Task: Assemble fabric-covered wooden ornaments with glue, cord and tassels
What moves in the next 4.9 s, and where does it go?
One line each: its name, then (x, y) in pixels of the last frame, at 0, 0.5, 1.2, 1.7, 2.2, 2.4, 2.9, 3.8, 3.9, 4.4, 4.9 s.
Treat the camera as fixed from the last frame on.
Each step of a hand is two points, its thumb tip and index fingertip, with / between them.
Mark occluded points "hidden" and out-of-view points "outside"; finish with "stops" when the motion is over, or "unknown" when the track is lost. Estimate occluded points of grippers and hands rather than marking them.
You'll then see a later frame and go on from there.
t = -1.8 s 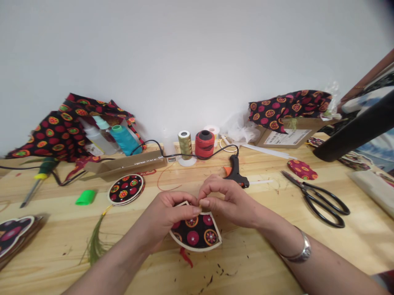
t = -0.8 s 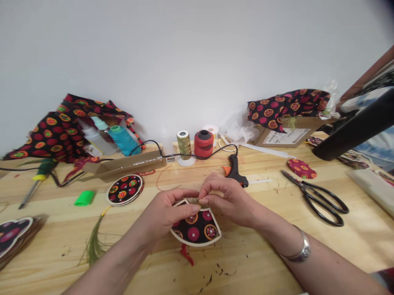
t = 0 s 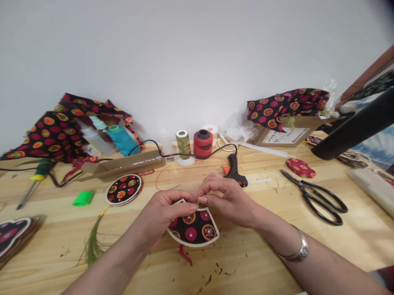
left hand: (199, 207)/(196, 206) (199, 205)/(195, 206) (200, 206)/(198, 204) (202, 208)/(200, 206) (202, 211)/(202, 206) (203, 212)/(202, 208) (203, 213)/(203, 210) (200, 205)/(196, 191) (200, 207)/(196, 191) (203, 214)/(197, 201) (204, 217)/(198, 203)
right hand: (199, 197)/(199, 204) (201, 189)/(197, 193) (198, 197)/(201, 204) (200, 194)/(205, 206) (203, 199)/(208, 209) (203, 199)/(208, 210) (200, 201)/(208, 211) (205, 184)/(196, 182) (204, 189)/(192, 189) (204, 204)/(206, 205) (204, 199)/(209, 202)

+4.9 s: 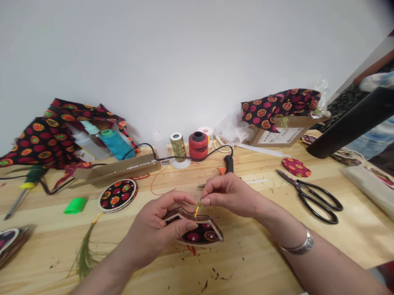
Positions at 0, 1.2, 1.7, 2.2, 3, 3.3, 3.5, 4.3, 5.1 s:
fan-shaped wooden fabric ornament with tassel: (195, 229) (189, 217) (190, 217) (190, 218) (191, 218) (191, 218) (191, 219) (191, 218) (187, 211)
left hand: (198, 222)/(192, 207) (194, 216)/(197, 202) (196, 216)/(200, 205) (198, 218)/(198, 204) (201, 219)/(199, 207) (201, 219)/(200, 209) (200, 221)/(200, 209) (201, 220)/(203, 210) (195, 209)/(195, 201)
right hand: (198, 204)/(203, 206) (197, 220)/(205, 211) (199, 224)/(197, 204) (199, 222)/(198, 206) (199, 217)/(199, 209) (199, 215)/(199, 208) (199, 214)/(199, 209) (199, 212)/(201, 211) (199, 202)/(198, 208)

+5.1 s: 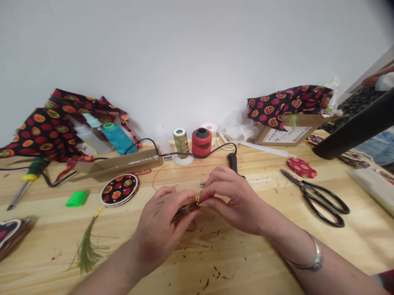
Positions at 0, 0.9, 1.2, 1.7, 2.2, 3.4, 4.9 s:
fan-shaped wooden fabric ornament with tassel: (190, 208) (190, 205) (190, 205) (191, 210) (191, 210) (189, 205) (190, 199)
left hand: (198, 206)/(198, 199) (197, 205)/(195, 195) (197, 204)/(196, 195) (198, 207)/(198, 198) (197, 207)/(201, 199) (194, 208)/(190, 192) (193, 204)/(198, 197)
right hand: (203, 199)/(202, 206) (203, 198)/(202, 203) (202, 199)/(202, 202) (200, 202)/(202, 205) (202, 197)/(203, 204) (202, 202)/(204, 202) (206, 196)/(207, 196)

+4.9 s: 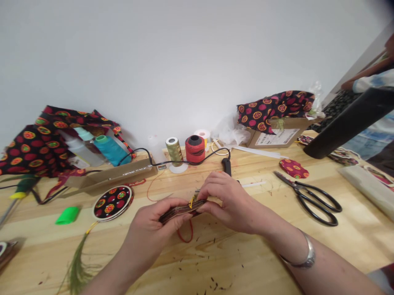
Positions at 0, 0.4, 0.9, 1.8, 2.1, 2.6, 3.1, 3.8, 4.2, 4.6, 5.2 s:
fan-shaped wooden fabric ornament with tassel: (183, 209) (184, 208) (191, 215) (196, 222) (190, 205) (187, 197) (197, 208) (198, 211) (196, 203) (195, 205) (179, 191)
left hand: (187, 214)/(192, 206) (186, 211)/(192, 206) (189, 220)/(193, 213) (193, 227)/(200, 224) (178, 210)/(191, 208) (171, 216)/(185, 207) (172, 233)/(199, 223) (180, 232)/(202, 228) (169, 214)/(171, 187) (187, 205)/(187, 193) (172, 192)/(174, 186)
right hand: (199, 204)/(200, 204) (199, 206)/(200, 206) (202, 195)/(194, 195) (203, 204)/(207, 207) (206, 204)/(208, 209) (205, 180)/(209, 202) unknown

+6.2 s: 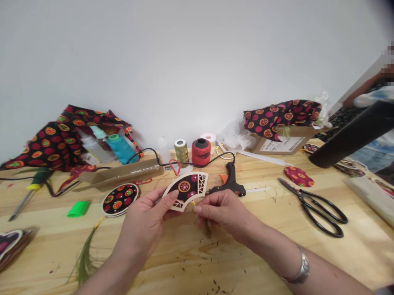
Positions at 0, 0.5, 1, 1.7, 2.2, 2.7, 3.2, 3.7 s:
fan-shaped wooden fabric ornament with tassel: (185, 189) (184, 188) (181, 186) (181, 187) (191, 196) (194, 200) (195, 198) (200, 191)
left hand: (179, 190)/(180, 186) (180, 188)/(181, 189) (178, 187)/(178, 186) (179, 187)/(178, 186) (186, 195)/(186, 189) (187, 200)/(189, 192) (187, 199)/(188, 190) (183, 191)/(184, 186)
right hand: (192, 210)/(198, 223) (192, 222)/(198, 230) (202, 248)/(215, 253) outside (207, 188)/(203, 187) (209, 191)/(213, 197) (210, 190)/(212, 195) (214, 183)/(215, 187)

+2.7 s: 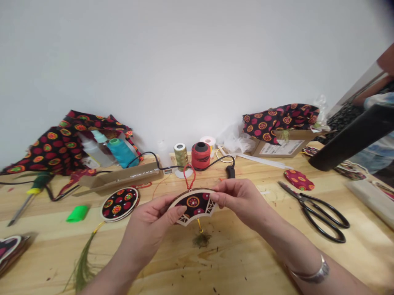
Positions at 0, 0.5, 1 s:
fan-shaped wooden fabric ornament with tassel: (193, 205) (194, 203) (199, 195)
left hand: (186, 205)/(189, 197) (186, 204)/(188, 195) (182, 196)/(184, 191)
right hand: (209, 196)/(212, 202) (209, 195)/(211, 200) (214, 188)/(214, 192)

